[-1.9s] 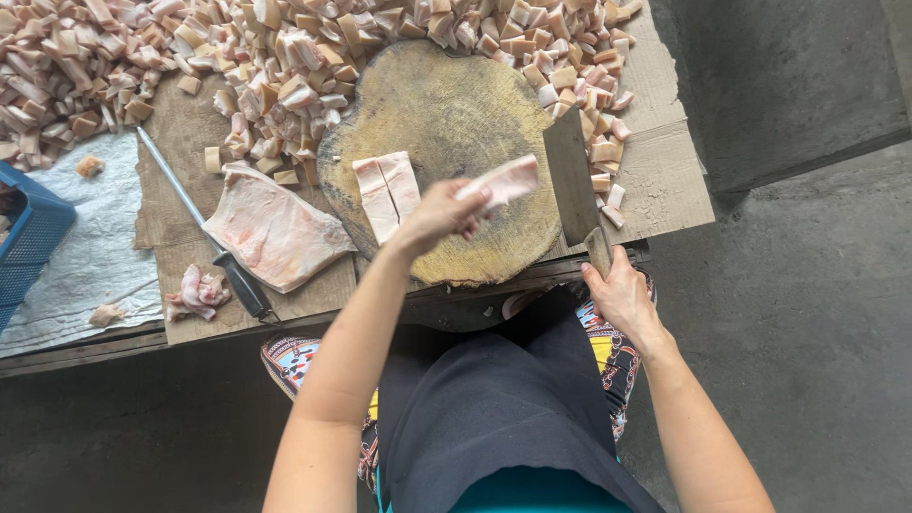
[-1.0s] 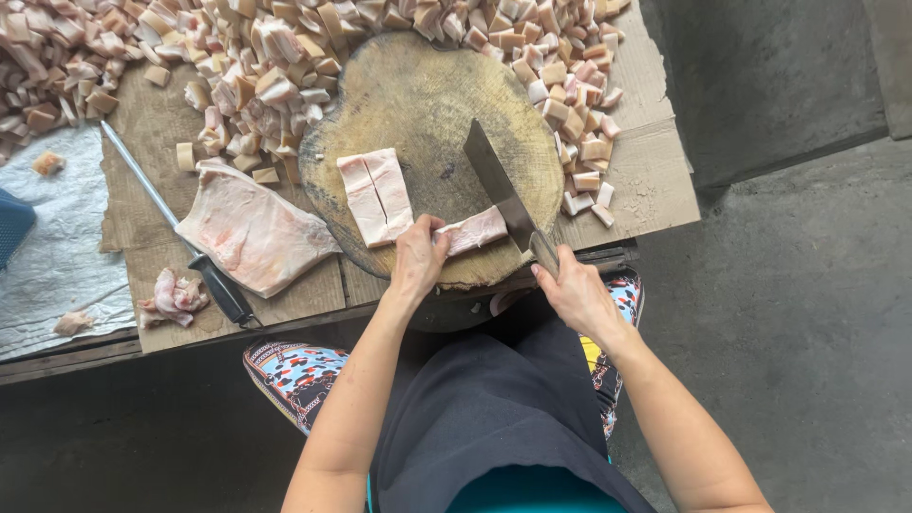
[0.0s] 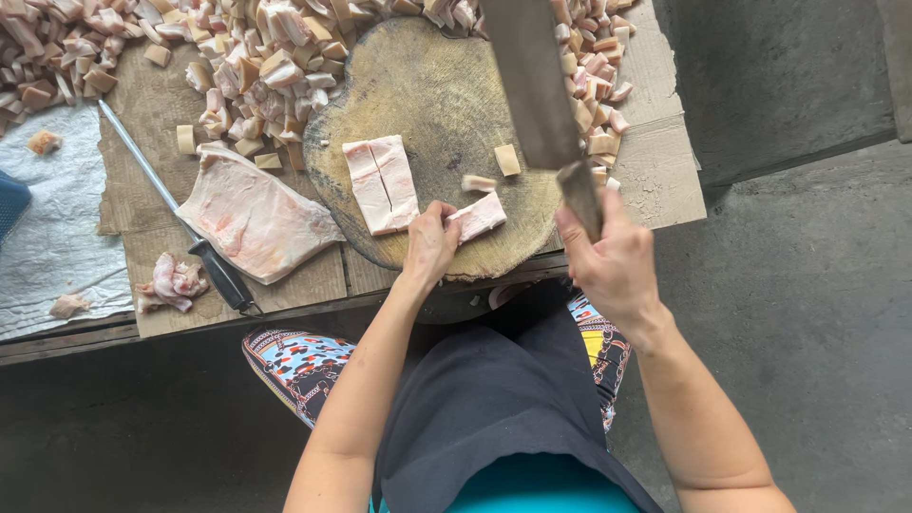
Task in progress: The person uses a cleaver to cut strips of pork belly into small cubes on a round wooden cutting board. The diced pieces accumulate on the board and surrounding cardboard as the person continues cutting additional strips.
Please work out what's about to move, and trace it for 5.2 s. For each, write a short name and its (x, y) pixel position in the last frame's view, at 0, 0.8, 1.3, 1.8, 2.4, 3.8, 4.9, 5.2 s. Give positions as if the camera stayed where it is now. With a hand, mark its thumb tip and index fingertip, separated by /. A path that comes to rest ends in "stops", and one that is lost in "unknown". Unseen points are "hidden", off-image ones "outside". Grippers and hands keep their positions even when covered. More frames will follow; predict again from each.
steel cleaver: (537, 88) (603, 95) (511, 135) (498, 187) (510, 122) (567, 157) (561, 175) (556, 183)
left hand: (457, 220)/(451, 213) (455, 225)/(447, 220) (465, 216)/(464, 209) (466, 211)/(460, 211) (450, 220)/(444, 207) (523, 201)/(527, 181) (399, 151)/(382, 128) (410, 167)/(387, 156)
right hand: (563, 220)/(575, 216) (583, 227)/(586, 226) (545, 239)/(559, 235) (536, 263)/(552, 265) (527, 259)/(541, 251) (579, 237)/(598, 244) (575, 258)/(591, 264) (572, 260)/(592, 261)

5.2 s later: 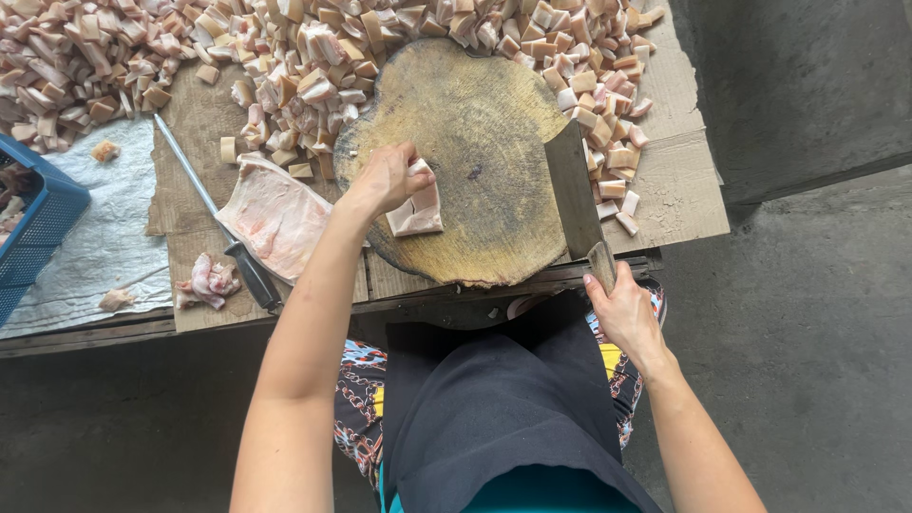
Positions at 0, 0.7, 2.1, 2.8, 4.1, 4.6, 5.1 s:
steel cleaver: (574, 198) (563, 192) (535, 144) (541, 119) (500, 167) (534, 194) (583, 188)
pork belly strip: (423, 195) (506, 228) (489, 230) (491, 231) (497, 231) (488, 239) hidden
left hand: (433, 179)/(411, 167) (485, 228)/(475, 220) (474, 228)/(467, 222) (480, 227)/(475, 222) (471, 234)/(452, 199) (489, 241)/(480, 228) (559, 209)/(544, 184)
right hand: (588, 275)/(608, 277) (579, 270)/(596, 270) (566, 248)/(577, 247) (565, 248)/(578, 236) (533, 275)/(550, 266) (563, 270)/(562, 276) (590, 264)/(606, 273)

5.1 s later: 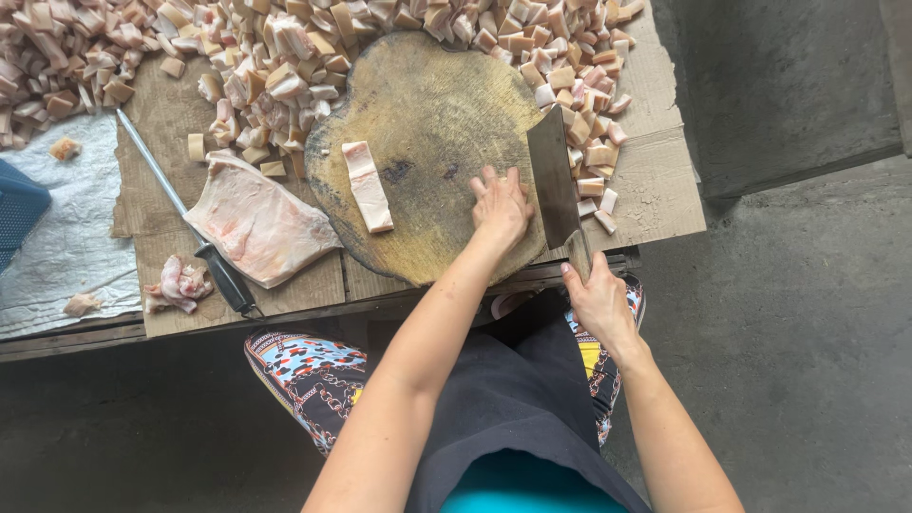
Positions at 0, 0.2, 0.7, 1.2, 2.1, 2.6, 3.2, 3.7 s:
steel cleaver: (554, 185) (554, 182) (554, 184) (556, 187) (530, 187) (525, 186) (502, 187) (476, 197)
pork belly strip: (366, 187) (366, 187) (366, 187) (366, 187) (374, 197) (470, 231) stops
left hand: (533, 206)/(516, 181) (518, 195)/(519, 186) (301, 188)/(311, 192) (316, 121)/(311, 107) (388, 168)/(382, 139) (448, 231)/(437, 225) (440, 240)/(431, 236) (443, 239)/(434, 236)
right hand: (563, 262)/(580, 270) (564, 262)/(580, 270) (565, 268)/(582, 272) (567, 269)/(584, 277) (550, 271)/(572, 275) (545, 266)/(566, 257) (534, 270)/(550, 271) (506, 276)/(528, 267)

